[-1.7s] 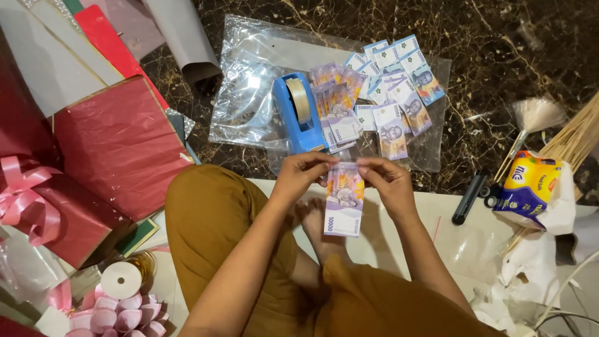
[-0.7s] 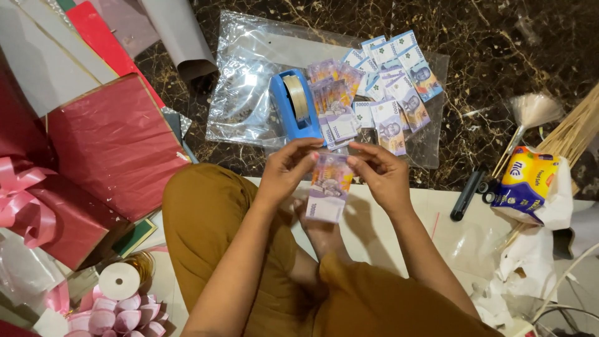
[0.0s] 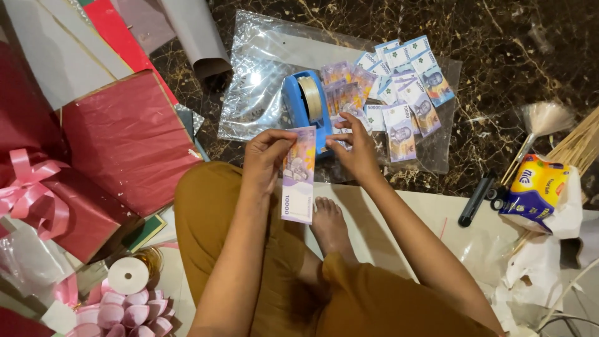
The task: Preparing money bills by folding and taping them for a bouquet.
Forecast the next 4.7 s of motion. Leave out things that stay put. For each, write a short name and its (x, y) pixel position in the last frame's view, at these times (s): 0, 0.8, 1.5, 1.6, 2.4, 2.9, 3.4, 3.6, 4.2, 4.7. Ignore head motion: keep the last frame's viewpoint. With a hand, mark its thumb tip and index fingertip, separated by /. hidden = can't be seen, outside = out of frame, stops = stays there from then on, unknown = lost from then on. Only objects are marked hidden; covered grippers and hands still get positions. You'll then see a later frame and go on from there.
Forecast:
purple 10000 rupiah banknote: (299, 175) (308, 172) (327, 169) (333, 173) (347, 168) (342, 166) (373, 136) (361, 118) (360, 111) (360, 111)
purple 10000 rupiah banknote: (400, 132) (400, 132) (400, 132) (400, 132) (400, 132) (400, 132) (400, 132) (400, 132) (402, 132) (380, 165)
left hand: (291, 144)/(291, 136) (298, 140)/(299, 129) (315, 148)/(317, 133) (320, 149)/(324, 134) (331, 159)/(336, 140) (331, 155)/(330, 138) (341, 162)/(343, 129) (341, 161)/(341, 130) (342, 166)/(346, 142) (334, 142)/(341, 159)
right hand: (330, 143)/(342, 115) (331, 155)/(351, 133) (355, 152)/(388, 133) (350, 151)/(384, 131) (342, 149)/(374, 135) (331, 170)/(345, 148) (369, 161)/(370, 155) (376, 144)/(380, 131) (405, 152)/(420, 142) (387, 169)/(391, 147)

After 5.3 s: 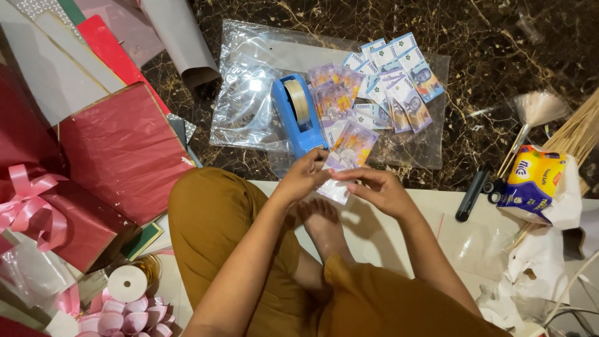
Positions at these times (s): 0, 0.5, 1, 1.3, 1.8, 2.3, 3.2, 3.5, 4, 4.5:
purple 10000 rupiah banknote: (347, 159) (356, 179) (347, 194) (341, 200) (334, 194) (329, 192) (288, 171) (277, 164) (279, 165) (288, 166)
left hand: (331, 171)/(333, 159) (340, 190)/(346, 165) (337, 171)/(341, 153) (325, 171)/(338, 160) (334, 166)/(332, 142) (329, 166)/(333, 160) (282, 141)/(281, 129) (276, 133)/(273, 122) (278, 134)/(276, 124) (281, 135)/(278, 124)
right hand: (348, 189)/(341, 178) (386, 154)/(408, 120) (367, 165)/(369, 156) (361, 174)/(361, 164) (358, 172)/(360, 159) (345, 176)/(345, 162) (328, 136)/(329, 121) (315, 139)/(329, 118) (320, 149)/(338, 136) (320, 158)/(340, 144)

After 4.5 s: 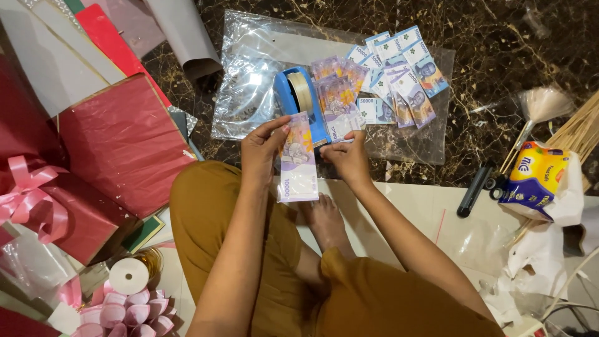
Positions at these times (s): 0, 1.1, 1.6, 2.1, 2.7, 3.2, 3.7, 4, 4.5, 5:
purple 10000 rupiah banknote: (298, 158) (332, 166) (337, 166) (349, 167) (399, 126) (368, 102) stops
purple 10000 rupiah banknote: (415, 99) (415, 99) (415, 99) (415, 99) (415, 99) (421, 96) (422, 96) (365, 138) (360, 133) (375, 138)
left hand: (288, 128)/(285, 118) (329, 153)/(330, 134) (329, 156)/(331, 135) (330, 156)/(331, 136) (336, 147)/(335, 126) (333, 149)/(332, 129) (335, 150)/(333, 130) (333, 141)/(331, 127) (331, 156)/(323, 144) (345, 172)/(335, 154)
right hand: (325, 152)/(345, 138) (338, 145)/(369, 126) (335, 145)/(359, 128) (337, 153)/(344, 143) (384, 148)/(385, 142) (409, 128)/(415, 118) (429, 121)/(431, 114) (392, 158)/(390, 148) (361, 172)/(356, 157) (359, 160)/(343, 141)

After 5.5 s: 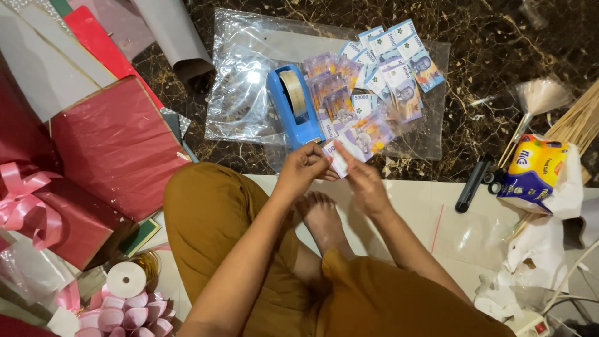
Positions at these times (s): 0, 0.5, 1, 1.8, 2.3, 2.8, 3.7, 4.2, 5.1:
purple 10000 rupiah banknote: (359, 143) (370, 153) (336, 202) (348, 199) (341, 188) (330, 191) (275, 170) (287, 168) (315, 178)
left hand: (330, 163)/(328, 161) (339, 172)/(337, 171) (333, 159)/(330, 146) (328, 169)/(330, 160) (328, 162)/(330, 150) (329, 164)/(324, 137) (278, 138)/(279, 128) (281, 137)/(280, 126) (315, 152)/(316, 135)
right hand: (351, 163)/(340, 150) (400, 139)/(403, 121) (346, 181)/(343, 164) (365, 168)/(362, 159) (359, 165)/(360, 149) (352, 159)/(351, 151) (316, 140)/(338, 118) (320, 152)/(339, 138) (328, 147)/(357, 129)

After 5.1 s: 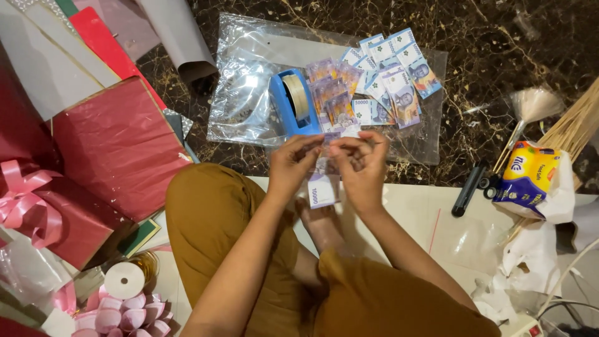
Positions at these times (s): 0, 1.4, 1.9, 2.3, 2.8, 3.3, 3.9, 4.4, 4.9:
purple 10000 rupiah banknote: (323, 175) (325, 173) (357, 137) (353, 130) stops
purple 10000 rupiah banknote: (402, 99) (402, 99) (402, 99) (406, 94) (409, 103) (406, 153) (396, 116) (380, 152) (378, 146)
left hand: (319, 152)/(321, 136) (326, 158)/(325, 144) (316, 141)/(309, 119) (313, 141)/(309, 125) (315, 146)/(314, 131) (358, 174)/(337, 130) (348, 164)/(344, 145) (349, 171)/(350, 164) (349, 172)/(353, 166)
right hand: (333, 147)/(361, 130) (332, 154)/(342, 145) (368, 158)/(365, 153) (394, 128)/(393, 118) (423, 130)/(425, 126) (439, 148)/(436, 136) (443, 123)/(437, 109) (421, 126)/(425, 99) (373, 165)/(344, 157)

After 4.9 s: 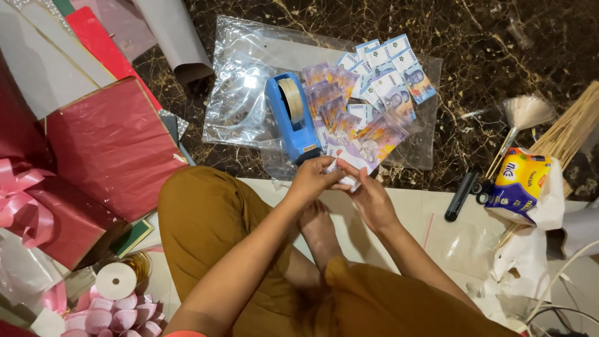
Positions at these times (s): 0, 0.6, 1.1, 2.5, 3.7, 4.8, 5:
purple 10000 rupiah banknote: (371, 150) (376, 160) (358, 190) (341, 197) (275, 164) (281, 161) (285, 161)
left hand: (343, 174)/(346, 168) (343, 182)/(344, 179) (349, 168)/(346, 160) (335, 166)/(335, 148) (276, 134)/(276, 124) (277, 130)/(277, 120) (279, 129)/(279, 119)
right hand: (366, 168)/(338, 160) (395, 154)/(384, 140) (372, 178)/(374, 153) (365, 174)/(365, 162) (317, 139)/(327, 120) (321, 156)/(340, 140) (323, 157)/(338, 141)

